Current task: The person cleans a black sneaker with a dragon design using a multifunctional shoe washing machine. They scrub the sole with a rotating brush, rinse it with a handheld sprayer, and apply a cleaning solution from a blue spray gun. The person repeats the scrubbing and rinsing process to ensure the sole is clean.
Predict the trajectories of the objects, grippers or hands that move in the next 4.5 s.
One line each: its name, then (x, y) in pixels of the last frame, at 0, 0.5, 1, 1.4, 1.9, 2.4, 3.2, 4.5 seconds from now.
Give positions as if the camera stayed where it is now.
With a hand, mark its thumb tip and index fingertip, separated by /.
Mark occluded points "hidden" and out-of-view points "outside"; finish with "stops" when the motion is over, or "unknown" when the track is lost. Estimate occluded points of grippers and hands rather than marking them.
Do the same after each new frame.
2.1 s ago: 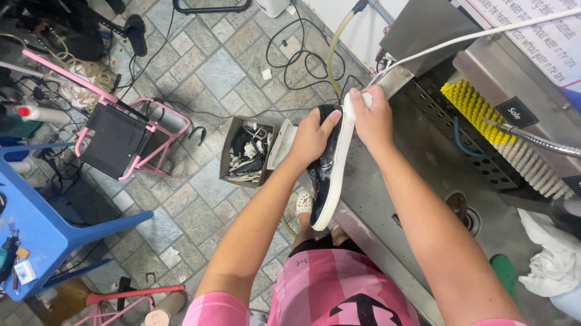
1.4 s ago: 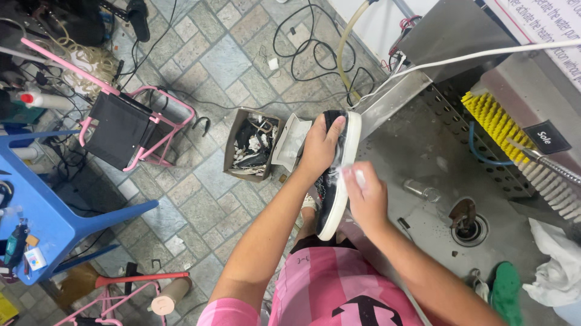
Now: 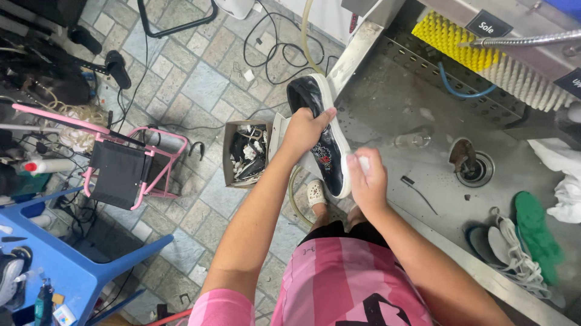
black slip-on sneaker with embroidered design: (323, 138) (324, 155) (337, 157) (337, 162) (414, 200) outside outside outside
white sponge block: (360, 166) (372, 186) (389, 146) (383, 137) (392, 208) (424, 325) outside outside
left hand: (334, 111)/(322, 129) (309, 120)/(309, 136) (314, 162)/(319, 152) (317, 164)/(321, 154) (357, 165)/(369, 168) (440, 252)/(451, 259) outside outside
right hand: (350, 160)/(354, 158) (367, 178)/(372, 173) (395, 129)/(395, 127) (382, 126)/(385, 124) (392, 199)/(400, 195) (427, 317)/(432, 312) outside outside

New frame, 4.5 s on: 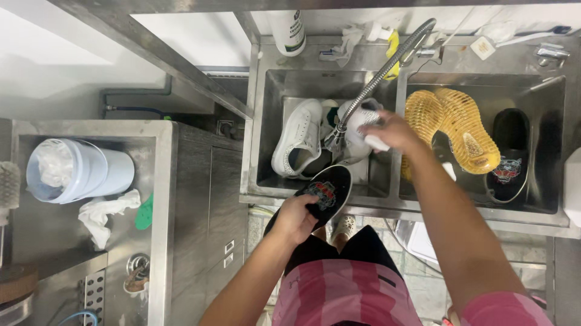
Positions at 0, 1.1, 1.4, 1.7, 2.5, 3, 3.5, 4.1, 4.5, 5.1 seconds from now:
black slip-on sneaker with embroidered design: (318, 197) (363, 153) stops
black slip-on sneaker with embroidered design: (508, 156) (508, 156) (508, 156) (508, 156) (508, 156) (508, 156) (508, 156) (502, 157) (475, 156) outside
white sponge block: (376, 141) (370, 149) (365, 154) (374, 158) (370, 177) (368, 189) (469, 186) (478, 167) (475, 166) (479, 191)
white lace-up sneaker: (298, 138) (298, 138) (298, 138) (301, 113) hidden hidden (245, 119) stops
white sneaker with dotted heel: (358, 125) (375, 105) (374, 106) (378, 109) (341, 119) (324, 152) stops
white sneaker with green lining: (329, 140) (329, 140) (316, 139) (323, 129) (301, 96) (284, 109) (268, 113) (230, 126) (219, 125) (219, 125)
left hand: (315, 197)/(321, 192) (299, 169)/(296, 171) (311, 176)/(301, 169) (312, 165)/(305, 161) (306, 136)/(291, 138) (289, 148)/(278, 139) (268, 157)/(261, 145) (216, 153)/(224, 154) (216, 166)/(204, 168) (332, 192)/(330, 177)
right hand: (362, 129)/(370, 118) (365, 125)/(384, 108) (360, 132)/(364, 122) (364, 141)/(369, 128) (326, 163)/(324, 154) (356, 177)/(360, 173) (470, 176)/(484, 148) (487, 146)/(492, 146) (491, 148)/(477, 150) (498, 161)/(486, 154)

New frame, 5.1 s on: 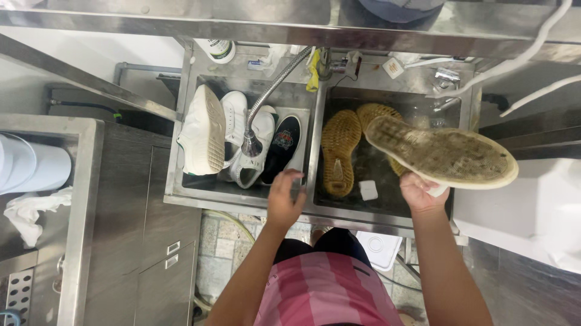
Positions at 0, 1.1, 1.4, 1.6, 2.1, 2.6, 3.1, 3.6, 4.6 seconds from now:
black slip-on sneaker with embroidered design: (441, 154) (109, 295) outside outside outside outside outside outside outside
white sponge block: (437, 190) (269, 231) (161, 230) (106, 205) (89, 218) stops
left hand: (303, 189)/(301, 174) (159, 298)/(173, 273) outside outside outside outside outside outside outside
right hand: (444, 156)/(433, 149) (265, 223)/(266, 222) (142, 254)/(149, 226) (85, 233)/(97, 204) outside unknown

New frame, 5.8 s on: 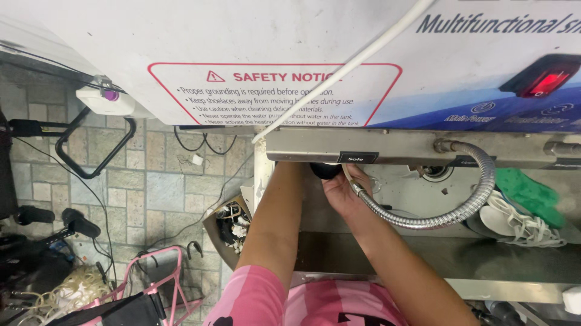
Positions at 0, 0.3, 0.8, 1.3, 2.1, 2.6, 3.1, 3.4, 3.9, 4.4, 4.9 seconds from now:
black slip-on sneaker with embroidered design: (327, 169) (324, 168) (339, 174) (357, 201) (319, 166) (332, 169) (345, 172) (361, 192) (356, 205) (365, 170) (364, 172)
left hand: (292, 105)/(310, 100) (294, 108)/(311, 103) (296, 100)/(311, 95) (315, 140)/(337, 137) (283, 106)/(298, 97) (286, 113)/(301, 105) (296, 102)/(311, 96) (306, 133)/(327, 126) (275, 179)/(300, 160) (295, 111)/(316, 99) (282, 122)/(307, 111)
right hand: (348, 156)/(342, 149) (344, 149)/(339, 145) (360, 165)/(350, 156) (387, 217)/(368, 207) (344, 149)/(337, 144) (343, 136)/(342, 138) (366, 160)/(356, 152) (394, 198)/(375, 191) (414, 234)/(398, 200) (404, 159)/(401, 147) (401, 170)/(408, 146)

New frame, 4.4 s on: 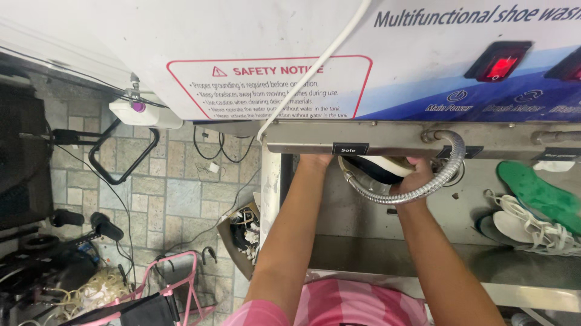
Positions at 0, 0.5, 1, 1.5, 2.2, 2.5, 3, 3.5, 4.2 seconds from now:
black slip-on sneaker with embroidered design: (374, 168) (372, 169) (381, 164) (375, 167) (370, 165) (368, 168) (364, 163) (352, 191) (296, 156)
left hand: (306, 113)/(326, 102) (293, 123)/(317, 113) (311, 117)/(328, 109) (307, 128)/(326, 119) (304, 110)/(321, 99) (290, 120)/(311, 108) (278, 129)/(298, 112) (287, 182)/(295, 172) (259, 159)/(258, 154)
right hand: (412, 155)/(409, 144) (409, 166)/(416, 143) (418, 160)/(421, 142) (426, 168)/(421, 147) (402, 153)/(402, 144) (402, 159)/(396, 152) (405, 153)/(404, 144) (434, 183)/(409, 170) (355, 128)/(333, 115)

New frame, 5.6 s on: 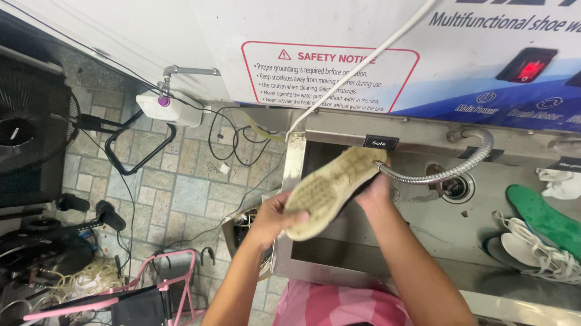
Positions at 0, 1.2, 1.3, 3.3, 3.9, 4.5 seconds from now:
black slip-on sneaker with embroidered design: (334, 192) (342, 255) (300, 251) outside (281, 275) (309, 237)
blue spray gun with white bottle: hidden hidden hidden hidden (403, 297) (450, 295)
left hand: (307, 213)/(304, 193) (304, 275)/(299, 238) (280, 282)/(264, 250) outside (278, 310)/(248, 302) (305, 266)/(286, 249)
right hand: (383, 145)/(357, 140) (359, 245)/(330, 214) (353, 207)/(345, 190) unknown

